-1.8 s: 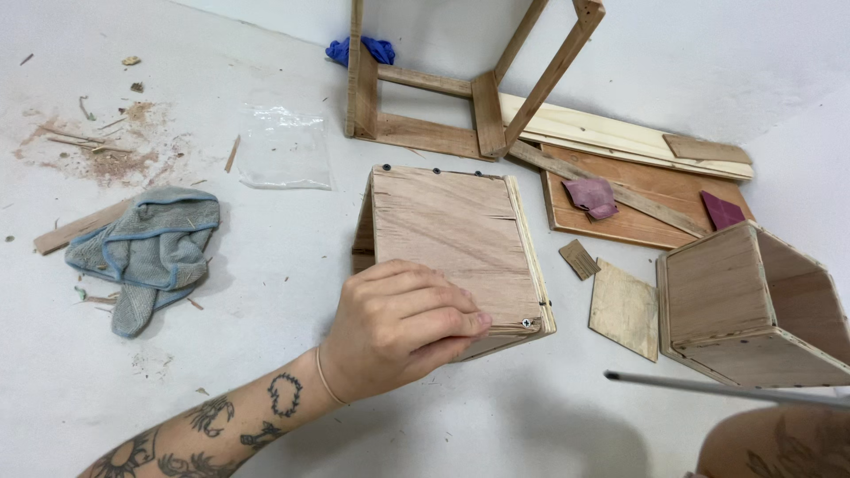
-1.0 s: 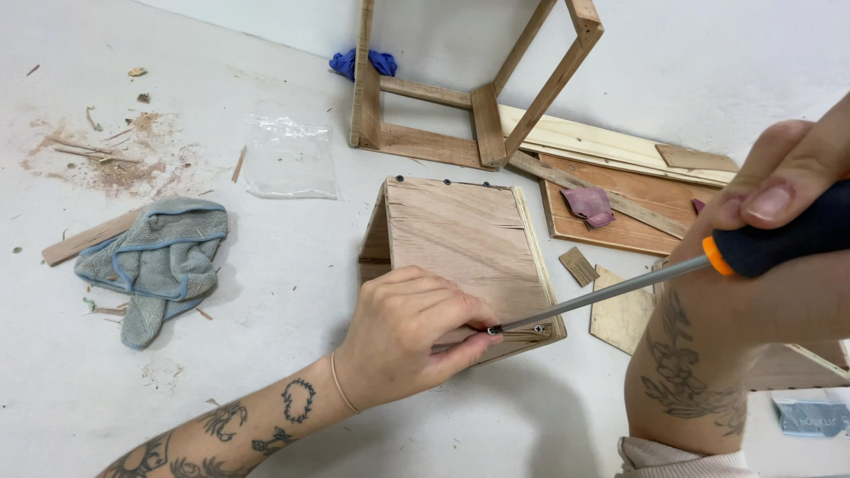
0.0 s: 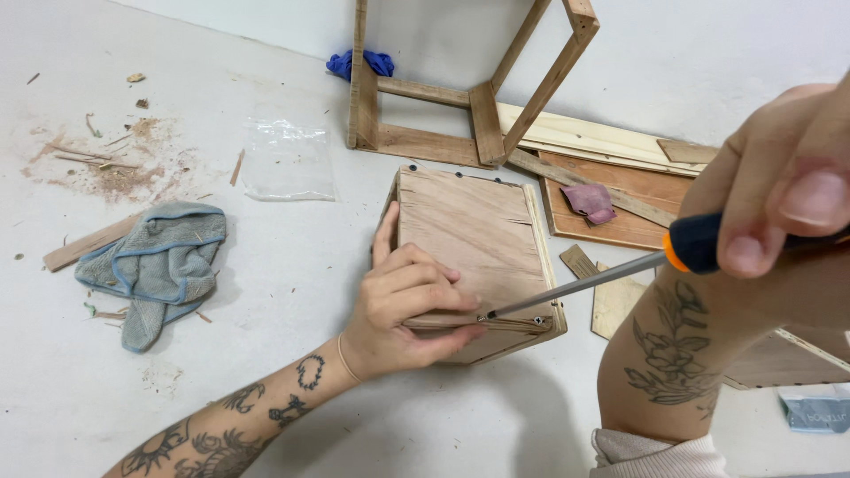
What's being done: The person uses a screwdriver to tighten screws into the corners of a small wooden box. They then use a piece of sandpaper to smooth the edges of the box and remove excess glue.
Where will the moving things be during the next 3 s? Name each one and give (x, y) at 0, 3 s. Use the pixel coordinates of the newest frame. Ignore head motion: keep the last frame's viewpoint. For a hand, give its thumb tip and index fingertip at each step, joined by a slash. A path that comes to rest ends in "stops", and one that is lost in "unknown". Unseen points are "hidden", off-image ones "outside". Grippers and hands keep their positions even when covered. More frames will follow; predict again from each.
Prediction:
small plywood box: (467, 262) (524, 269)
screwdriver with black and orange handle: (657, 259) (738, 246)
left hand: (488, 326)/(474, 307) (485, 315)/(488, 291)
right hand: (798, 183)/(819, 227) outside

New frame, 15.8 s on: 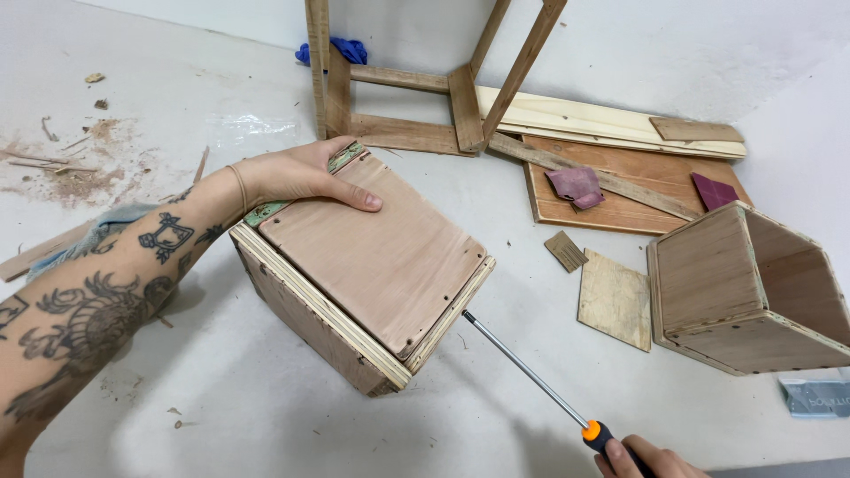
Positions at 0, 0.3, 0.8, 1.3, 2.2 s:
screwdriver with black and orange handle: (564, 405) (545, 410) (562, 411) (566, 408) (556, 409)
right hand: (606, 452)/(620, 443) (612, 452)/(587, 440) (595, 464)/(621, 463) (607, 457)/(613, 434) (612, 437)/(594, 451)

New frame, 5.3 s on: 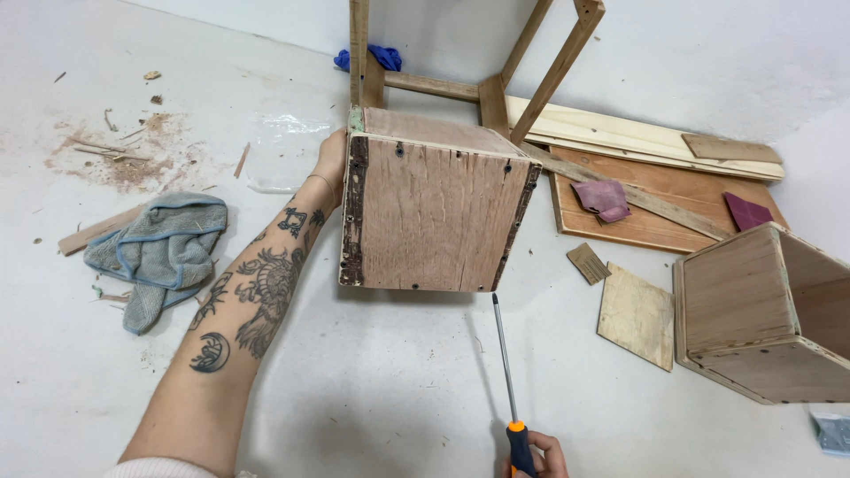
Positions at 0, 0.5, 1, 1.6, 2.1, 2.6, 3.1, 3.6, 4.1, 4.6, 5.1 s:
small plywood box: (434, 206) (433, 203) (430, 211) (430, 234) (455, 227) (445, 216) (445, 212) (449, 248) stops
screwdriver with black and orange handle: (511, 398) (530, 397) (535, 396) (537, 392) (554, 395) (551, 396) (547, 393) (551, 395) (565, 397) (626, 342) (561, 288)
left hand: (350, 132)/(364, 140) (354, 130)/(365, 139) (347, 138)/(362, 146) (346, 151)/(353, 170) (439, 90)/(410, 155) (502, 180)/(469, 211) (527, 149)/(477, 191) (562, 226)/(523, 216) (553, 200)/(536, 195) (276, 184)/(264, 186) (363, 167)/(359, 154)
right hand: (516, 464)/(520, 437) (531, 458)/(529, 431) (533, 458)/(531, 430) (537, 455)/(535, 427) (544, 454)/(536, 425) (539, 456)/(536, 427) (535, 454)/(533, 426) (529, 456)/(534, 429) (529, 457)/(546, 446) (538, 360)/(558, 382) (497, 318)/(516, 337)

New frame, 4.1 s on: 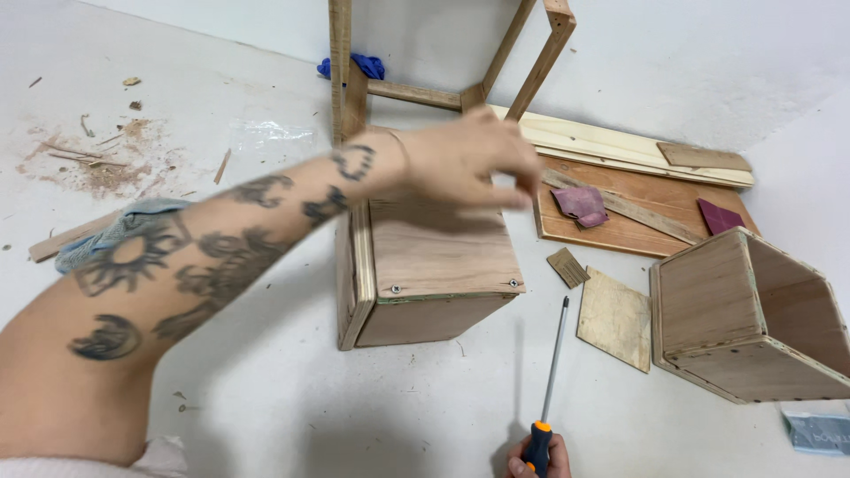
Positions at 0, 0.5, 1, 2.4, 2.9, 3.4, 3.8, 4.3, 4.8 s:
small plywood box: (425, 255) (425, 255) (428, 250) (416, 308) (468, 300) (500, 307) (524, 287) (455, 272) (420, 268)
screwdriver with black and orange handle: (547, 398) (600, 340) (538, 289) (609, 212) (627, 187) (694, 254) (692, 233) (693, 249) (606, 187)
left hand: (526, 202)/(511, 198) (257, 187)/(245, 190) (340, 169)/(338, 157) (377, 167)/(367, 235) (437, 149)/(418, 215) (582, 190)/(515, 245) (542, 219)/(491, 218) (495, 220)/(444, 208) (458, 212)/(405, 203)
right hand: (512, 459)/(529, 448) (516, 359)/(536, 381) (477, 319)/(495, 338) (514, 291)/(537, 279) (575, 255)/(557, 229) (620, 276)/(628, 249) (626, 274)/(629, 252) (579, 276)/(598, 233) (529, 245)/(519, 204)

